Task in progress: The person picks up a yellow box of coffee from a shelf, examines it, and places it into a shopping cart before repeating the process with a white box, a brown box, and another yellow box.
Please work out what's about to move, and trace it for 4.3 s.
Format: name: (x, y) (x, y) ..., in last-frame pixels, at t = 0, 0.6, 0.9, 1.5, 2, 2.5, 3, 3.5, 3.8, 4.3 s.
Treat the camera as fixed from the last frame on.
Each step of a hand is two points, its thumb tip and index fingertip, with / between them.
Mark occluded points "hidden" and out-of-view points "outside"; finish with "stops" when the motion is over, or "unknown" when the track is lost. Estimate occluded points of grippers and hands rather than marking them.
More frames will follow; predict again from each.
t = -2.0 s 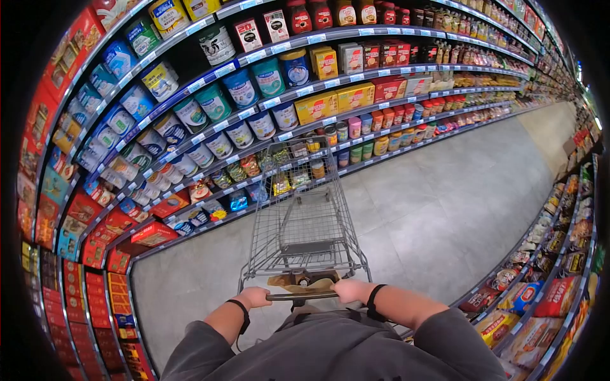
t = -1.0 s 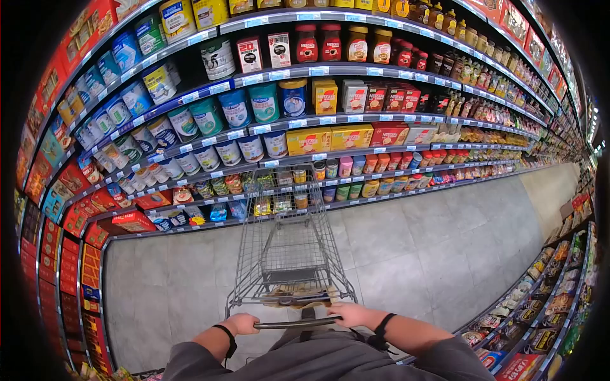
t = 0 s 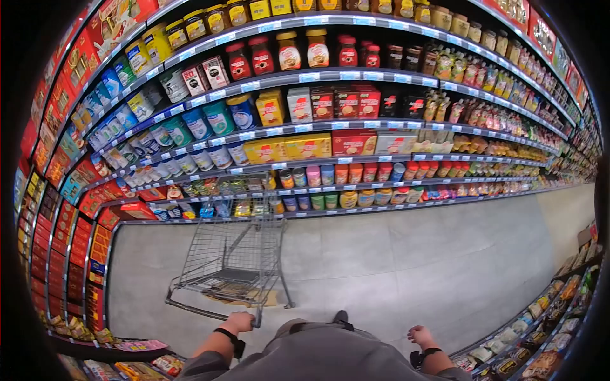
yellow Nescafe coffee box: (270, 110) (270, 110) (270, 110) (270, 110) (270, 110) (270, 110) (270, 110) (273, 115) (266, 109) (256, 140)
left hand: (250, 328)/(253, 322) (251, 332)/(252, 326) (252, 330)/(254, 325) (252, 270)/(250, 272) (257, 233)/(257, 235) (258, 167)/(255, 164) (258, 114)/(252, 109) (263, 118)/(259, 114) (256, 114)/(251, 106) (247, 133)/(238, 136)
right hand: (411, 332)/(408, 332) (417, 336)/(415, 337) (412, 313)/(410, 315) (402, 254)/(400, 256) (387, 204)/(386, 207) (309, 125)/(302, 121) (284, 122)/(283, 107) (283, 123)/(284, 113) (279, 116)/(277, 108) (280, 141)/(275, 145)

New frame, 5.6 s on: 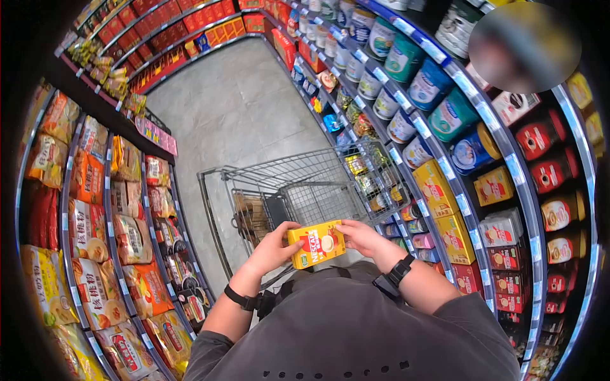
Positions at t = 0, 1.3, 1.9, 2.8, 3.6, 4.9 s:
yellow Nescafe coffee box: (316, 244) (309, 234) (303, 234) (301, 243) stops
left hand: (304, 243)/(299, 229) (309, 236)/(303, 232) (302, 236)/(295, 234) (263, 247)/(264, 244) (309, 273)/(302, 261) (291, 282)/(290, 271)
right hand: (336, 225)/(329, 226) (309, 244)/(305, 245) (303, 244)/(299, 244) (374, 240)/(371, 236) (420, 339)/(418, 333) (389, 357)/(387, 350)

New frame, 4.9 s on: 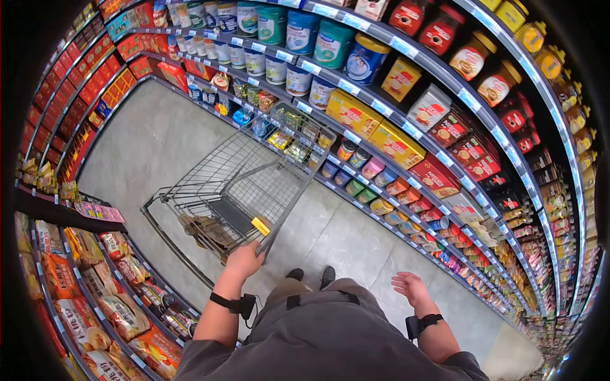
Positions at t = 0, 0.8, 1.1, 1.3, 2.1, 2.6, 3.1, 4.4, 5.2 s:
yellow Nescafe coffee box: (401, 80) (401, 80) (401, 80) (401, 80) (400, 80) (398, 80) (387, 134) (213, 230) (260, 208)
left hand: (262, 255)/(257, 246) (328, 177)/(324, 168) (374, 134)/(370, 123) (385, 108)/(383, 93) (398, 83)/(398, 79) (395, 82)/(389, 61) (386, 138)/(379, 125) (197, 236)/(188, 234) (260, 210)/(252, 215)
right hand: (403, 278)/(397, 274) (426, 206)/(419, 200) (424, 172)/(420, 156) (413, 137)/(414, 120) (401, 89)/(404, 82) (403, 106)/(412, 87) (405, 158)/(400, 135) (233, 212)/(231, 209) (260, 201)/(260, 205)

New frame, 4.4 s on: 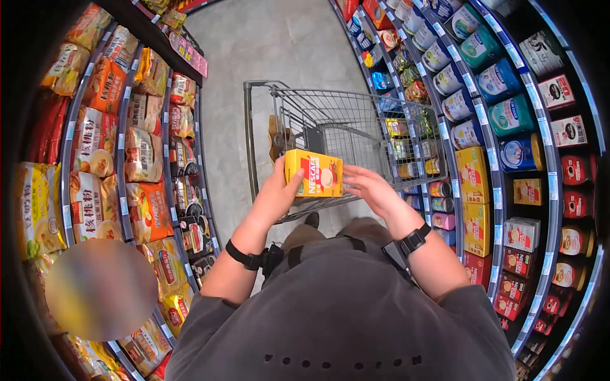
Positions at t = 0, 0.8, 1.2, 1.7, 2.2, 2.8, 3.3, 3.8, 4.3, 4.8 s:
yellow Nescafe coffee box: (315, 174) (342, 181) (334, 184) (334, 187) (335, 182) stops
left hand: (301, 172)/(289, 159) (346, 176)/(334, 173) (341, 185)/(329, 187) (333, 182)/(327, 186) (318, 168)/(315, 167) (324, 181)/(324, 178) (405, 218)/(406, 211) (455, 257)/(458, 249) (502, 239)/(509, 231) (526, 229)/(527, 220)
right hand: (348, 178)/(342, 169) (352, 170)/(347, 171) (337, 185)/(332, 184) (338, 188)/(336, 192) (388, 163)/(383, 163) (419, 266)/(415, 259) (429, 307)/(428, 301) (446, 326)/(447, 319) (489, 297)/(496, 287) (529, 261)/(538, 253)

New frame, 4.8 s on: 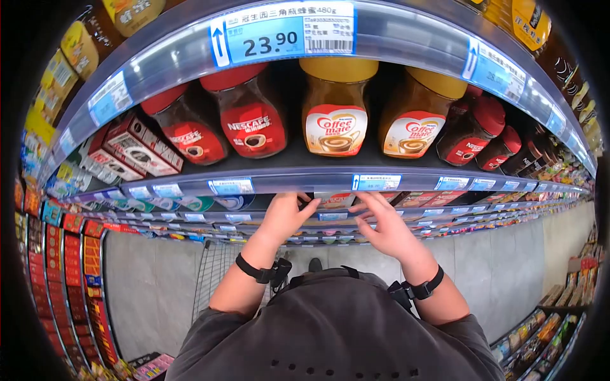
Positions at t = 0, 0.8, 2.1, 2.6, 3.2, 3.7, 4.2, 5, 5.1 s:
white Nescafe coffee box: (334, 201) (342, 224) (287, 367) outside (245, 351) (262, 325) (261, 320) (267, 326) (267, 326)
left hand: (316, 202)/(307, 192) (334, 239)/(328, 217) outside/(252, 374) outside (238, 363)/(229, 357) (259, 328)/(252, 330) (265, 326)/(260, 328) (233, 377)/(229, 373) outside
right hand: (361, 221)/(354, 191) (360, 233)/(351, 210) (296, 359)/(291, 354) outside/(254, 378) (238, 339)/(239, 338) (258, 322)/(261, 322) (261, 328)/(263, 326) (246, 316)/(248, 315) (254, 316)/(253, 315)

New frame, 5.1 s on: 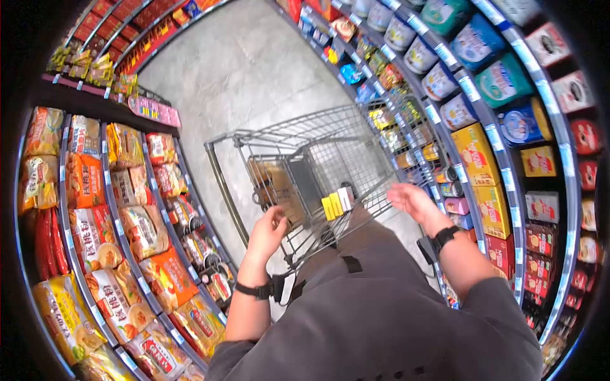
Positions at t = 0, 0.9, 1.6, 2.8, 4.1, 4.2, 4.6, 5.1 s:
brown Nescafe coffee box: (539, 239) (539, 239) (539, 239) (539, 239) (510, 281) (503, 285) (482, 300) (412, 270)
left hand: (285, 220)/(282, 209) (362, 241)/(365, 227) (439, 302)/(444, 289) (545, 240)/(549, 226) (524, 290)/(534, 272) (513, 294)/(522, 272) (493, 302)/(498, 285) (398, 295)/(396, 265)
right hand: (400, 189)/(393, 186) (452, 298)/(448, 290) (447, 348)/(446, 342) (533, 271)/(544, 261) (506, 304)/(507, 291) (506, 305)/(505, 294) (500, 309)/(494, 300) (456, 266)/(450, 259)

